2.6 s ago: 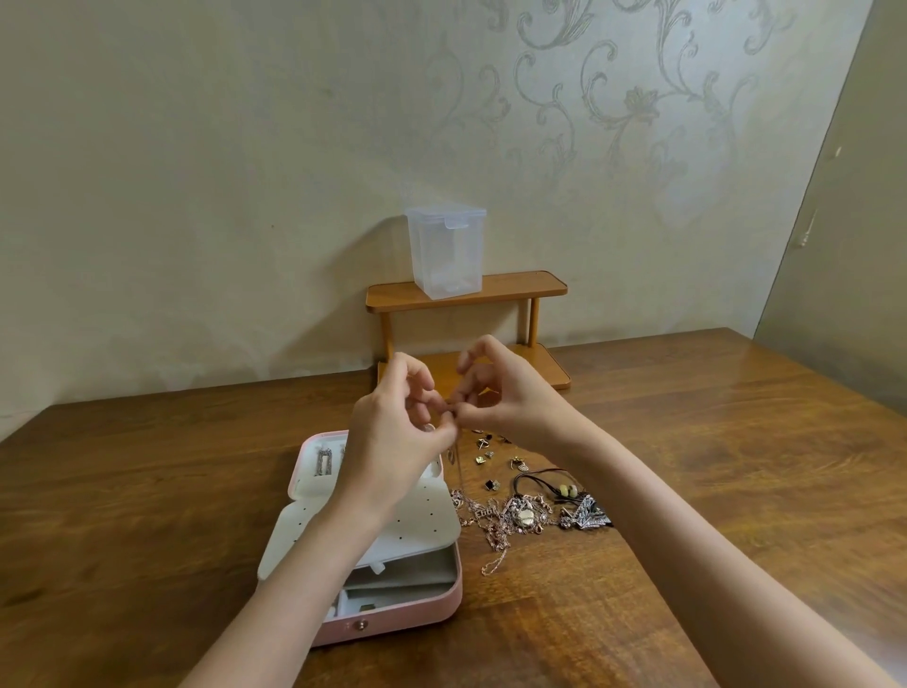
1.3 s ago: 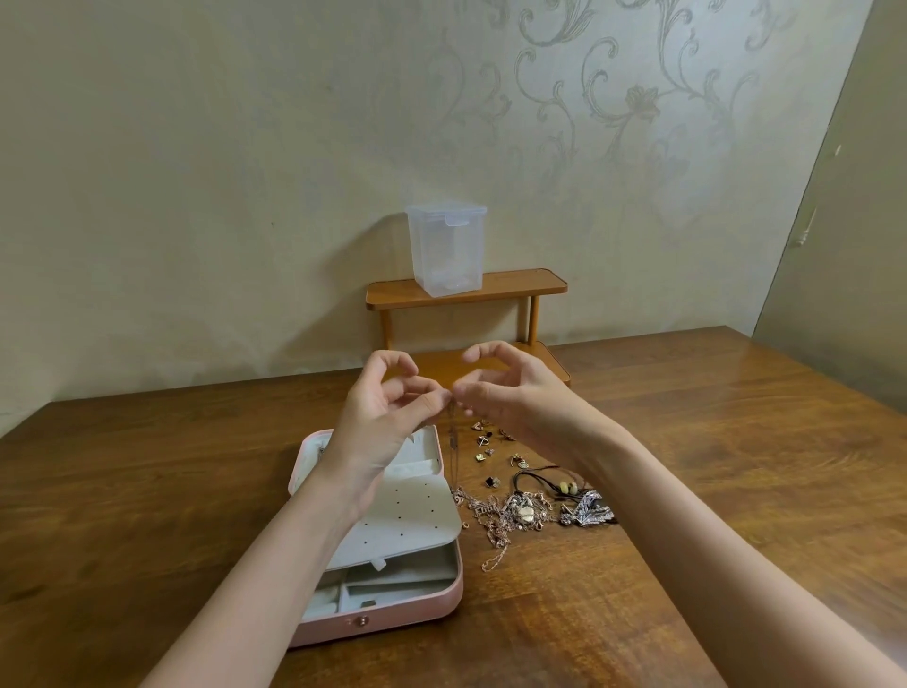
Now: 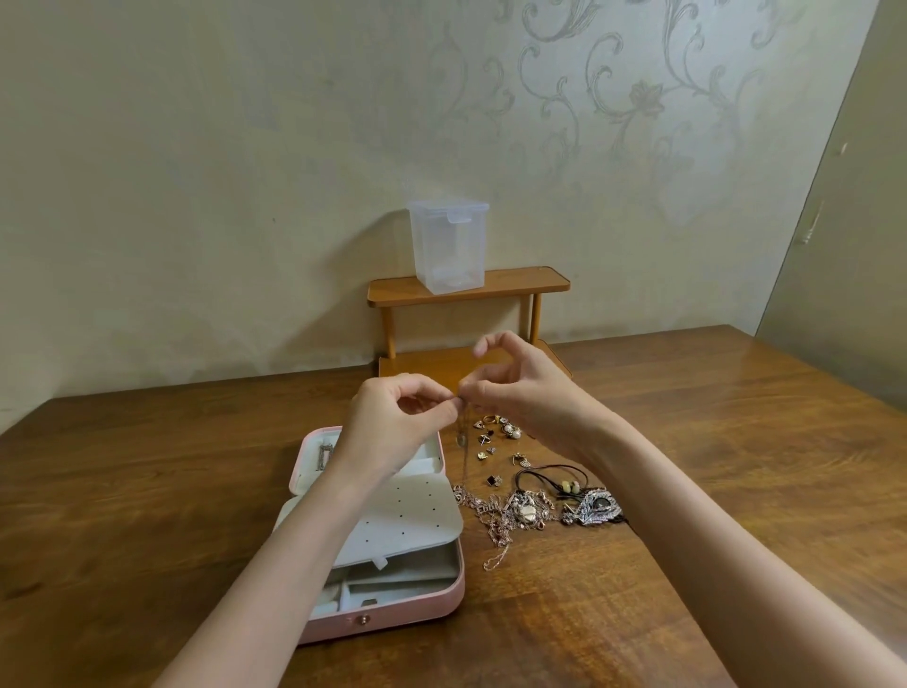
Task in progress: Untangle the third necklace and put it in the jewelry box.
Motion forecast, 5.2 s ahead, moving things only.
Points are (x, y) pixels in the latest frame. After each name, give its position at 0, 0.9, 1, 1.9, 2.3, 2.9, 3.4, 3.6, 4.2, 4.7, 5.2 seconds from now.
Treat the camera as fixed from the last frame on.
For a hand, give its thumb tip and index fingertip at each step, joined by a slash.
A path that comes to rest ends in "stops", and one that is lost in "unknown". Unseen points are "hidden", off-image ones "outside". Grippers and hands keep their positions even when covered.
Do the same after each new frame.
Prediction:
thin chain necklace with dark pendant: (463, 424) (465, 436) (467, 439) (462, 428) (457, 425) (433, 405) (426, 413) (430, 419) (424, 422) (423, 404) (427, 422)
left hand: (464, 397)/(464, 402) (462, 418)/(459, 416) (466, 424)/(459, 423) (465, 413)/(471, 407) (449, 395)/(449, 411) (425, 396)/(419, 395) (415, 393)/(413, 387) (412, 390)/(405, 382) (411, 394)/(401, 386) (411, 399)/(403, 388) (417, 406)/(413, 396)
right hand: (460, 391)/(468, 359) (461, 415)/(459, 382) (465, 415)/(455, 385) (459, 392)/(467, 368) (457, 409)/(454, 386) (470, 404)/(465, 414) (440, 420)/(442, 427) (437, 424)/(439, 437) (443, 425)/(445, 438) (453, 363)/(462, 379) (467, 435)/(477, 439)

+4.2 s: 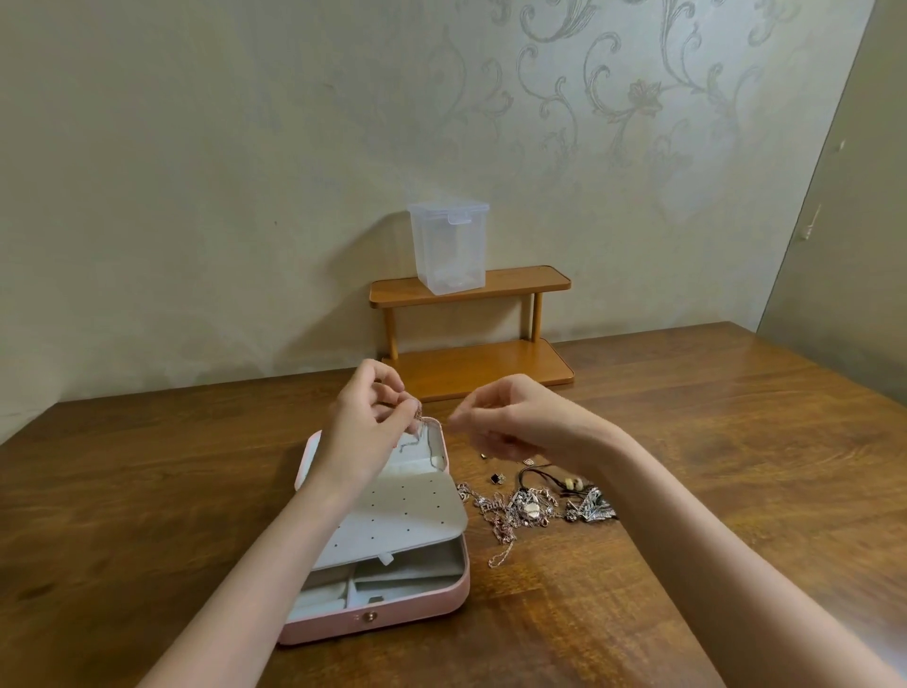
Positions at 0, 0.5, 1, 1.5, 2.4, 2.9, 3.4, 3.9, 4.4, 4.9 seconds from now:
thin chain necklace with dark pendant: (428, 421) (426, 403) (430, 421) (426, 415) (433, 407) (439, 402) (449, 410) (455, 425) (454, 418) (444, 432)
left hand: (414, 394)/(404, 386) (415, 398)/(407, 388) (420, 405)/(417, 396) (424, 390)/(420, 380) (428, 395)/(438, 391) (434, 400)/(438, 394) (443, 406)/(447, 400) (437, 412)/(442, 411) (446, 404)/(453, 391) (449, 435)/(449, 448)
right hand: (447, 423)/(448, 436) (456, 363)/(465, 378) (470, 434)/(480, 437) (426, 411)/(422, 419) (438, 406)/(427, 410) (439, 393)/(442, 408) (445, 405)/(457, 410) (447, 401)/(459, 407) (450, 398)/(462, 406) (437, 426)/(448, 422)

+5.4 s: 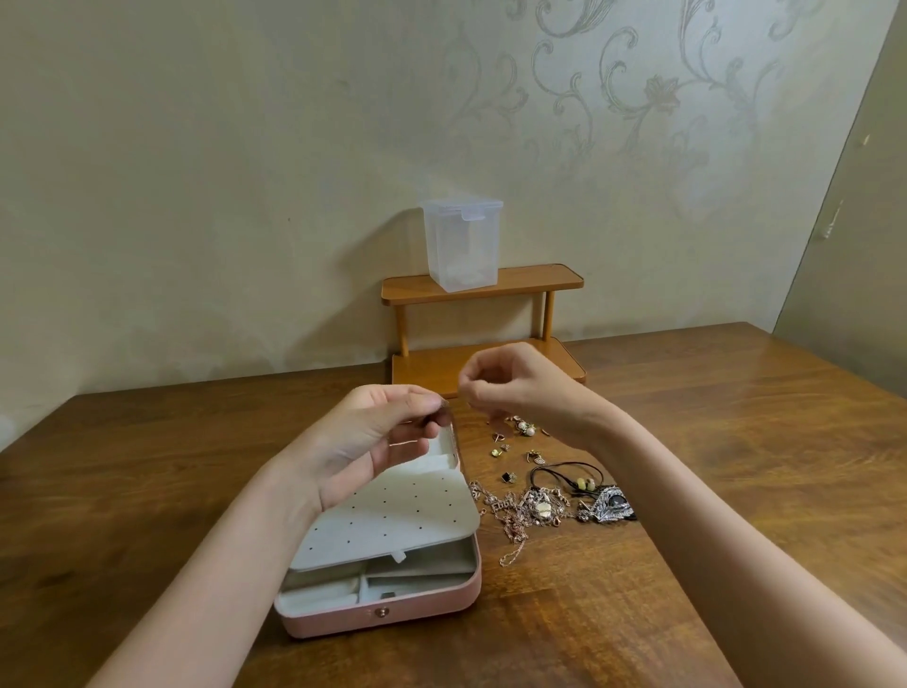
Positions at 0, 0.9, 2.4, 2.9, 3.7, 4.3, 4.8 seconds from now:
thin chain necklace with dark pendant: (446, 409) (434, 416) (448, 406) (458, 420) (459, 418) (437, 421) (444, 439)
left hand: (445, 404)/(453, 410) (435, 393)/(442, 397) (447, 386)/(456, 392) (439, 393)/(443, 388) (452, 403)/(457, 407) (441, 395)/(442, 404) (451, 412)/(457, 414)
right hand: (459, 393)/(463, 404) (443, 395)/(439, 404) (463, 390)/(452, 393) (448, 411)/(453, 422) (452, 399)/(456, 416) (440, 405)/(441, 402) (446, 422)/(447, 423)

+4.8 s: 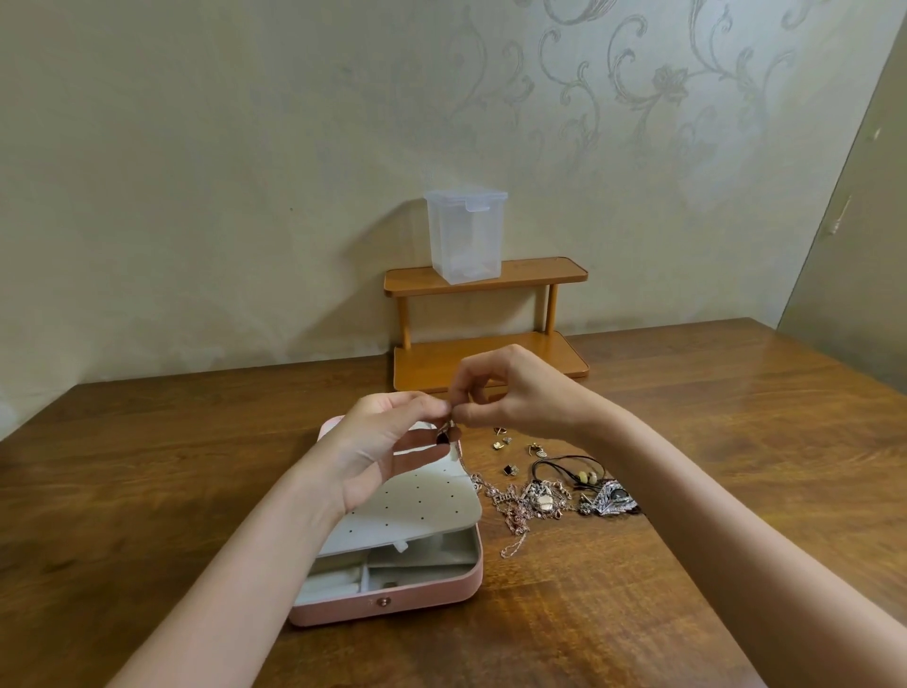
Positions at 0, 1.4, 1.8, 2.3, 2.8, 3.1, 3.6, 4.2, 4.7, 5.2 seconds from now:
thin chain necklace with dark pendant: (446, 430) (469, 419) (456, 404) (463, 401) (461, 393) (453, 391) (441, 419) (454, 395) (411, 421) (419, 354)
left hand: (455, 403)/(460, 406) (465, 401)/(475, 410) (456, 380)/(466, 394) (461, 393)/(465, 405) (447, 395)/(447, 404) (436, 392)/(436, 395) (437, 400)/(454, 413) (425, 392)/(445, 413) (423, 378)/(435, 374) (419, 338)/(437, 325)
right hand: (449, 413)/(450, 414) (456, 394)/(461, 410) (455, 383)/(457, 395) (466, 375)/(480, 370) (479, 350)/(490, 367) (483, 335)/(491, 355) (462, 403)/(439, 403) (460, 390)/(460, 401) (435, 415)/(418, 415) (424, 360)/(412, 365)

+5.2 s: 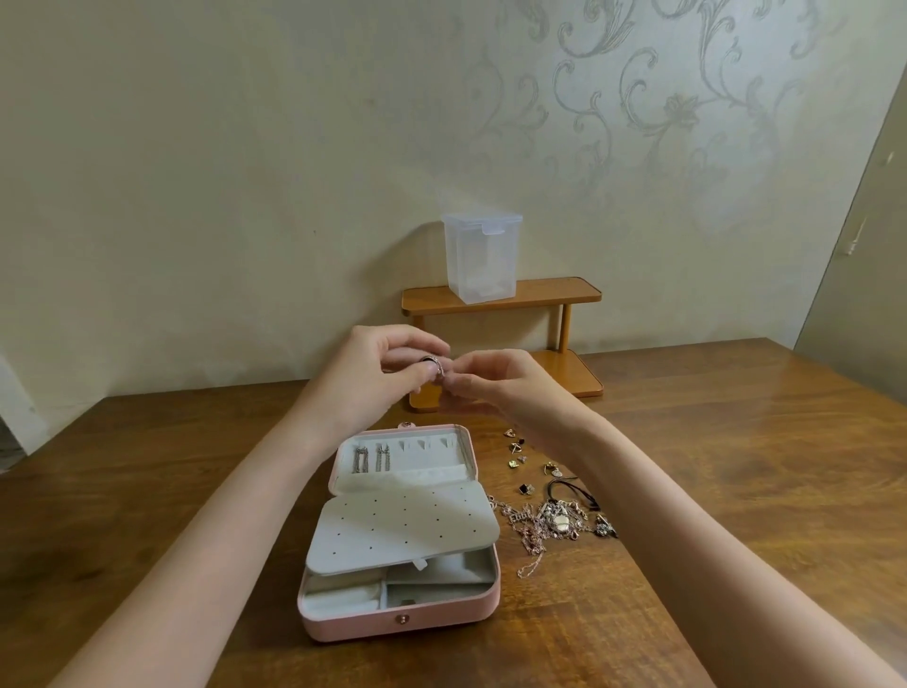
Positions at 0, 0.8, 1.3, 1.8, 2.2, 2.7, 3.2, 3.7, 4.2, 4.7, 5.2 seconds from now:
thin chain necklace with dark pendant: (439, 373) (458, 370) (445, 370) (410, 362) (386, 376) (410, 374) (397, 323) (399, 370) (389, 360) (371, 401) (380, 374)
left hand: (440, 358)/(458, 346) (436, 362)/(451, 342) (396, 339)/(407, 331) (342, 383)/(350, 374) (293, 369)/(300, 358) (343, 304)/(359, 301) (382, 296)/(402, 297) (356, 388)/(367, 381) (315, 376)/(319, 362) (318, 314)/(322, 305) (346, 285)/(354, 280)
right hand: (444, 380)/(432, 383) (479, 363)/(475, 380) (475, 383)/(461, 399) (484, 327)/(473, 347) (453, 378)/(441, 378) (460, 433)/(458, 439) (402, 328)/(363, 348) (423, 343)/(427, 350) (407, 339)/(407, 354) (423, 410)/(414, 417) (388, 408)/(381, 401)

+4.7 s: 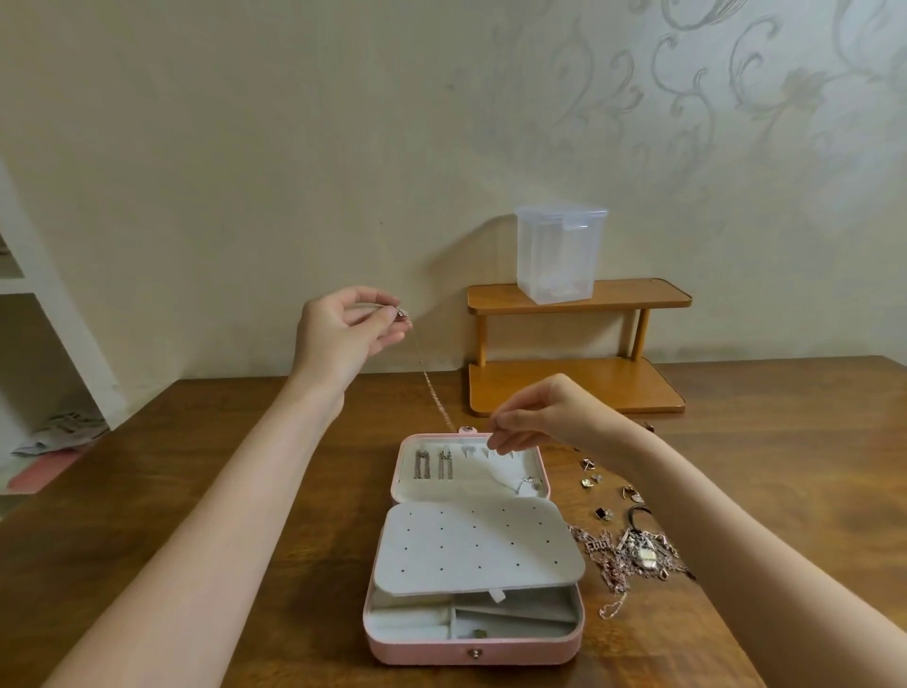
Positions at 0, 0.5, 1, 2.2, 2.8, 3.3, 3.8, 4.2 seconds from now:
thin chain necklace with dark pendant: (442, 407) (454, 379) (470, 365) (493, 344) (491, 348) (488, 361) (470, 394) (511, 386)
left hand: (392, 311)/(397, 303) (426, 282)/(436, 277) (444, 255)/(461, 249) (417, 219)/(444, 225) (421, 225)/(440, 215) (406, 233)/(436, 236) (370, 318)/(393, 318) (486, 302)/(507, 310)
right hand: (496, 420)/(485, 427) (459, 415)/(450, 407) (489, 429)/(470, 425) (523, 411)/(520, 420) (528, 440)/(528, 443) (540, 451)/(538, 450) (554, 450)/(553, 451) (504, 345)/(496, 367)

